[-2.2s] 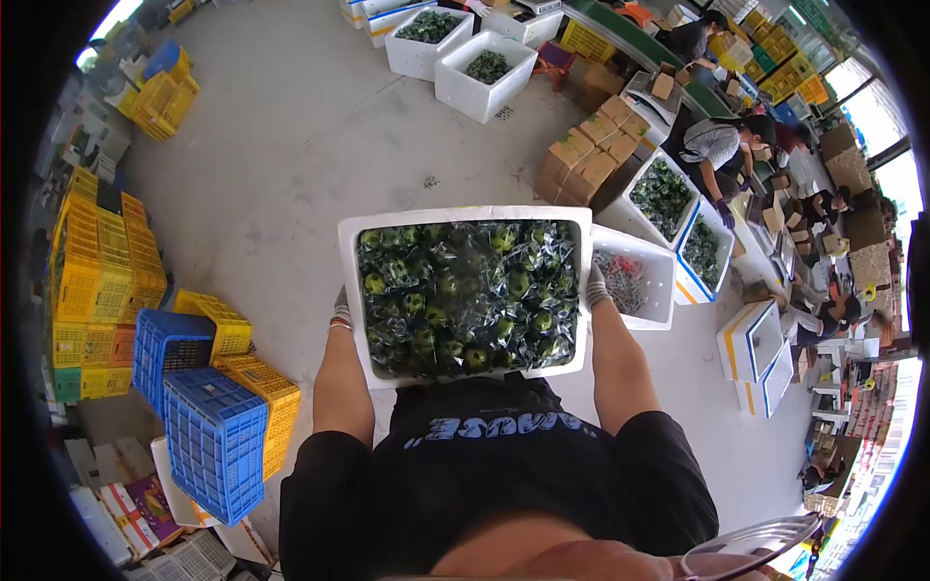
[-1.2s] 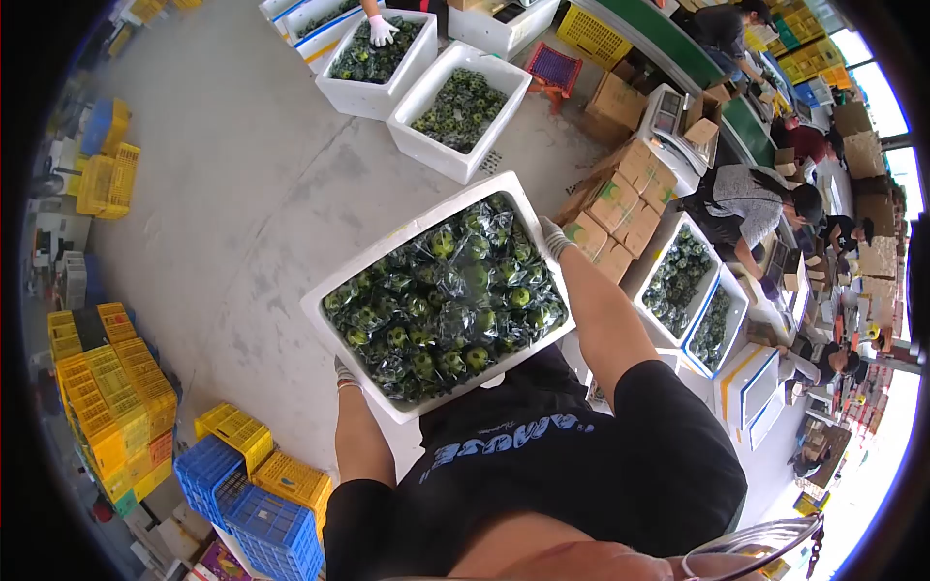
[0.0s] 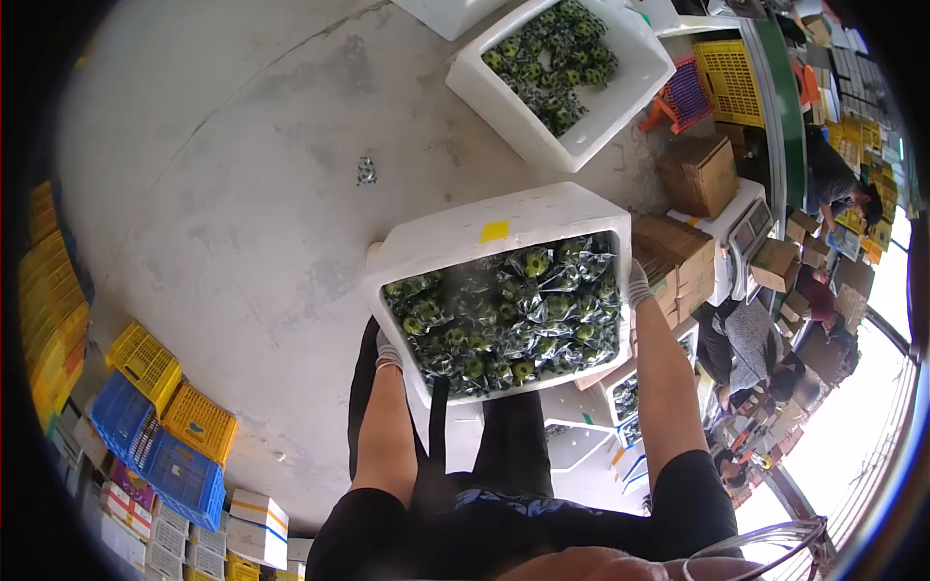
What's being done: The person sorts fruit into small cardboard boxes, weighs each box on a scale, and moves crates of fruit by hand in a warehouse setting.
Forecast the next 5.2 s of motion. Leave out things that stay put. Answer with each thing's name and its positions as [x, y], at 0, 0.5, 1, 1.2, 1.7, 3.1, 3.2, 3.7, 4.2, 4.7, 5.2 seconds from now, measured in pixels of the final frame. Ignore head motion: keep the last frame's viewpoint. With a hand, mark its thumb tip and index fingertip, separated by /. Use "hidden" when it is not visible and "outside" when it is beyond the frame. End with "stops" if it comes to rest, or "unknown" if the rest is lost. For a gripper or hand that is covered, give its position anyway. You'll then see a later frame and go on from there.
white foam box full of wrapped limes: [503, 305] [497, 275] [647, 223] [610, 226] [606, 237] [726, 198] [722, 208] [710, 211] [745, 178] stops
white foam box partly filled with limes: [559, 73] [559, 73] [559, 73] [559, 73] [559, 73] [559, 73] [559, 73] [559, 73] [526, 69] [557, 88] [600, 68]
left hand: [404, 306]/[403, 308] [406, 310]/[407, 306] [445, 270]/[435, 284] [427, 266]/[411, 277] [437, 265]/[430, 269] [552, 213]/[546, 200] [553, 213]/[550, 200] [544, 219]/[544, 206] [544, 142]/[542, 142] [519, 171]/[519, 149] [245, 87]/[231, 80]
right hand: [632, 245]/[617, 243] [606, 234]/[594, 230] [531, 314]/[522, 316] [499, 346]/[474, 361] [492, 344]/[491, 342] [579, 289]/[590, 282] [577, 291]/[586, 284] [561, 292]/[563, 287] [538, 357]/[552, 345] [586, 409]/[585, 409] [627, 384]/[623, 382]

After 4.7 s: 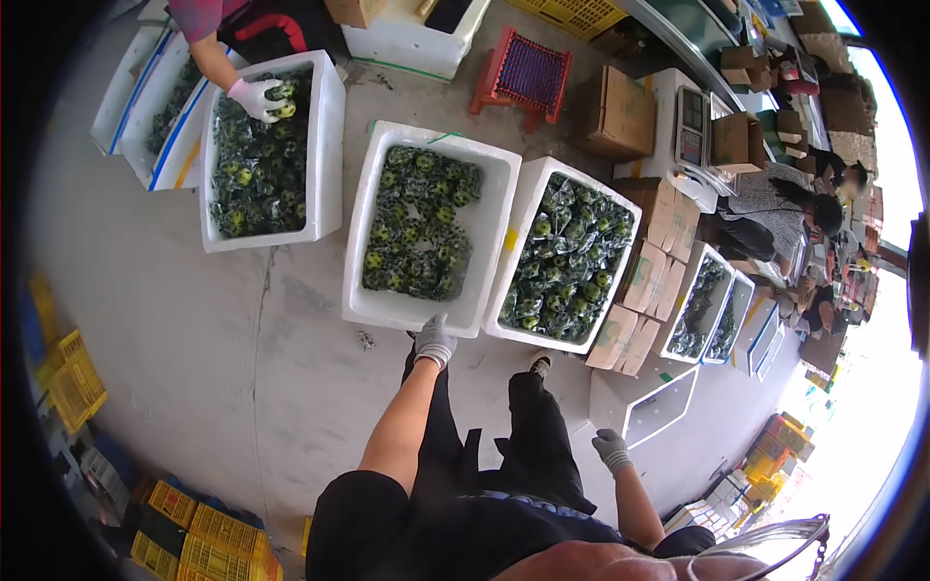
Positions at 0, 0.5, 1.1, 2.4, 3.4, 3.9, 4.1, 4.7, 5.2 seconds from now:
white foam box partly filled with limes: [427, 228] [453, 174] stops
red folding stool with woven seat: [526, 77] [526, 77] [526, 77] hidden [524, 62] [505, 68] [505, 68] [540, 75] [537, 60]
left hand: [448, 335]/[438, 316] [288, 426]/[273, 417] [222, 435]/[211, 424] unknown
right hand: [592, 438]/[597, 432] [607, 414]/[611, 406] [629, 333]/[623, 333] [695, 181]/[688, 184] [547, 82]/[534, 86] [551, 106]/[543, 97] [547, 104]/[540, 100] [597, 83]/[592, 88] [588, 160]/[583, 161]

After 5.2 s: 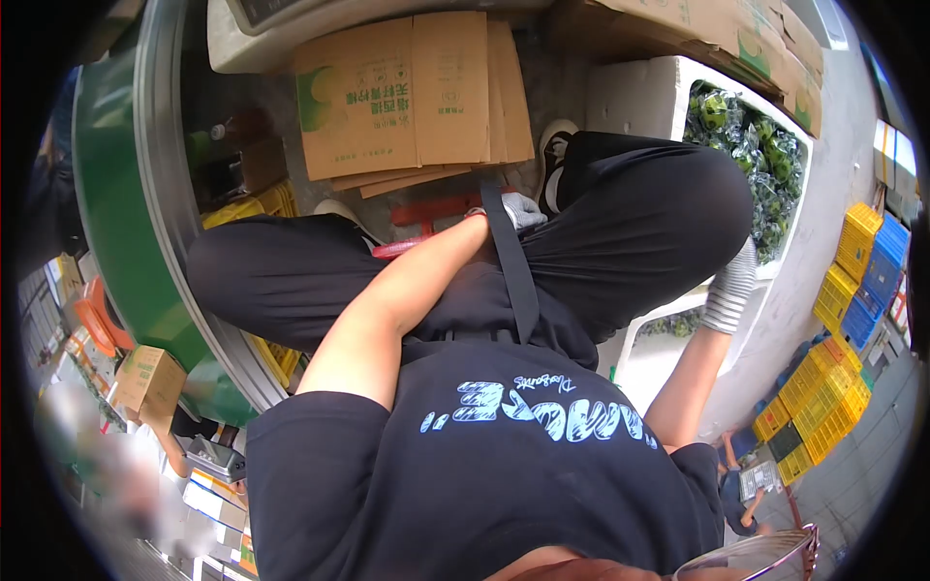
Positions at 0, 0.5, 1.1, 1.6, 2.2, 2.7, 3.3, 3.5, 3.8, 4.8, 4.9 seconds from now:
white foam box full of wrapped limes: [734, 160] [735, 187] [737, 195] [734, 173] [734, 190] stops
red folding stool with woven seat: [429, 232] [445, 220] stops
left hand: [543, 224]/[538, 221] [316, 134]/[295, 141] [445, 235]/[440, 223] [444, 235]/[447, 239] [313, 255]/[313, 230] [413, 406]/[402, 391] [399, 390]/[390, 386] [326, 318]/[329, 305] [344, 176]/[316, 139] outside outside
right hand: [721, 236]/[711, 229] [667, 235]/[671, 229] [677, 240]/[680, 231] [676, 240]/[697, 223] [615, 297]/[619, 289] [573, 347]/[575, 342] [657, 312]/[656, 300] [704, 174]/[736, 155] [710, 172]/[727, 156] [701, 116]/[722, 101] [698, 119]/[721, 104]

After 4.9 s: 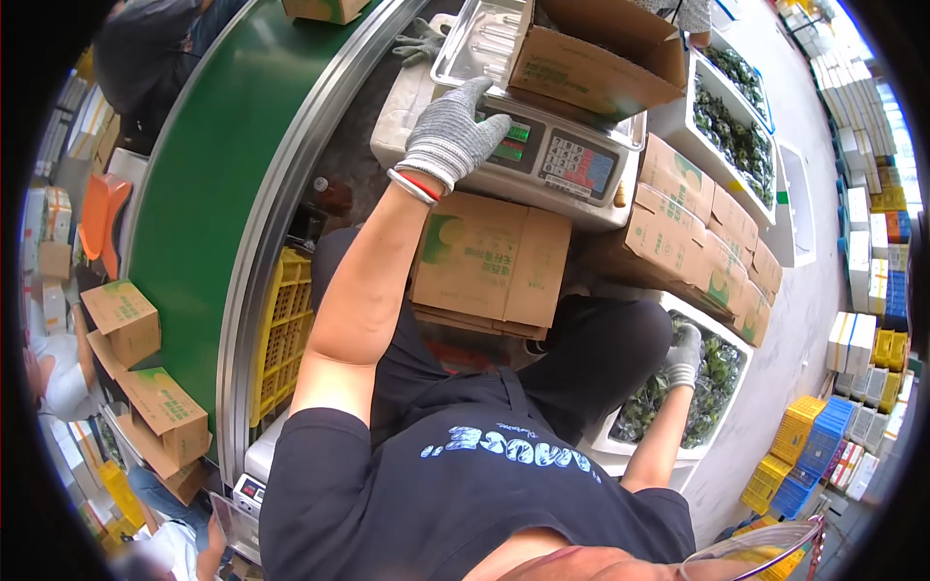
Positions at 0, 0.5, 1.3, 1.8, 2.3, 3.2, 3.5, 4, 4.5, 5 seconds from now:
small printed cardboard box: [599, 61] [599, 61] [599, 61] [599, 61] [595, 48] [595, 40] [584, 32] [354, 3] [210, 70] [217, 98]
plastic-wrapped green lime: hidden [691, 348] [640, 39] [634, 50] hidden hidden hidden hidden hidden hidden
left hand: [501, 121]/[483, 85] [493, 99]/[478, 62] [500, 110]/[493, 62] [446, 57]/[433, 23] [531, 62]/[525, 4] [567, 21]/[549, 23] [550, 18]/[542, 21] [308, 10]/[301, 3] [186, 103]/[193, 94] [296, 80]/[299, 71]
right hand: [664, 335]/[683, 326] [677, 339]/[692, 340] [658, 50]/[653, 31] [692, 98]/[686, 73] [603, 41]/[606, 38] [634, 80]/[625, 45] [635, 100]/[639, 52] [473, 64]/[476, 28] [271, 106]/[298, 55] [505, 275]/[550, 247]

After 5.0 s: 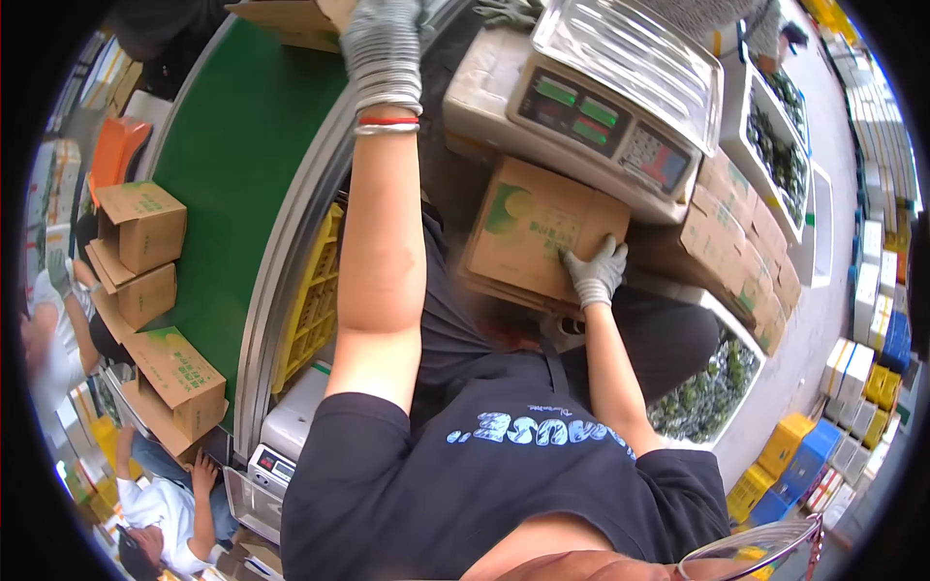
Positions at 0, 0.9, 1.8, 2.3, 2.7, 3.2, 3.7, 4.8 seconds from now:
small printed cardboard box: [546, 232] [594, 228] [587, 217] [588, 263] [582, 257] [569, 235] [580, 230] [546, 220]
left hand: [404, 14]/[408, 6] [541, 362]/[519, 359] [475, 250]/[473, 240] [534, 245]/[543, 241] [524, 236]/[526, 225] [555, 219]/[530, 224] [571, 206]/[555, 197] [528, 200]/[511, 171]
right hand: [566, 255]/[612, 233] [649, 225]/[657, 209] [678, 250]/[687, 224] [668, 293]/[678, 271] [643, 280]/[660, 256] [634, 259]/[648, 227] [598, 277]/[604, 256] [616, 247]/[640, 221]

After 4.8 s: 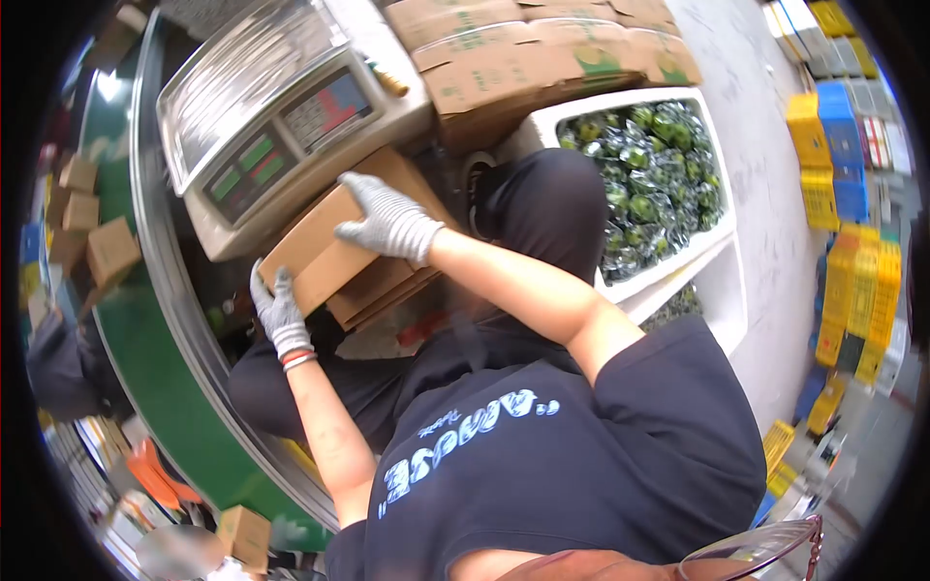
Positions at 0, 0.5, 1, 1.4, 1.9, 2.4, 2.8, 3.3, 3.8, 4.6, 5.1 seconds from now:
small printed cardboard box: [320, 250] [375, 230] [339, 237] [327, 253] [437, 251] [441, 235] [440, 246] [407, 243] [405, 256] [457, 243] [450, 224]
plastic-wrapped green lime: hidden hidden hidden [644, 303] [635, 243] [422, 213] [416, 220] [417, 222] [419, 224] [430, 206] [428, 209]
plastic-wrapped green lime: hidden hidden hidden hidden hidden hidden hidden hidden [601, 352] [459, 240] [448, 254]
left hand: [280, 268]/[259, 261] [360, 264]/[327, 205] [304, 256]/[279, 220] [295, 301]/[301, 275] [382, 262]/[394, 235] [396, 259]/[414, 225] [394, 267]/[406, 228] [410, 256]/[428, 230] [432, 242]/[443, 223] [398, 249]/[418, 217] [387, 254]/[413, 222]
right hand: [341, 228]/[350, 174] [676, 212]/[696, 198] [625, 306]/[636, 301] [634, 295]/[641, 295] [669, 269]/[666, 231] [626, 210]/[650, 173] [626, 212]/[650, 167] [691, 255]/[705, 237] [598, 345]/[602, 349] [640, 229]/[658, 175] [609, 198]/[628, 168]

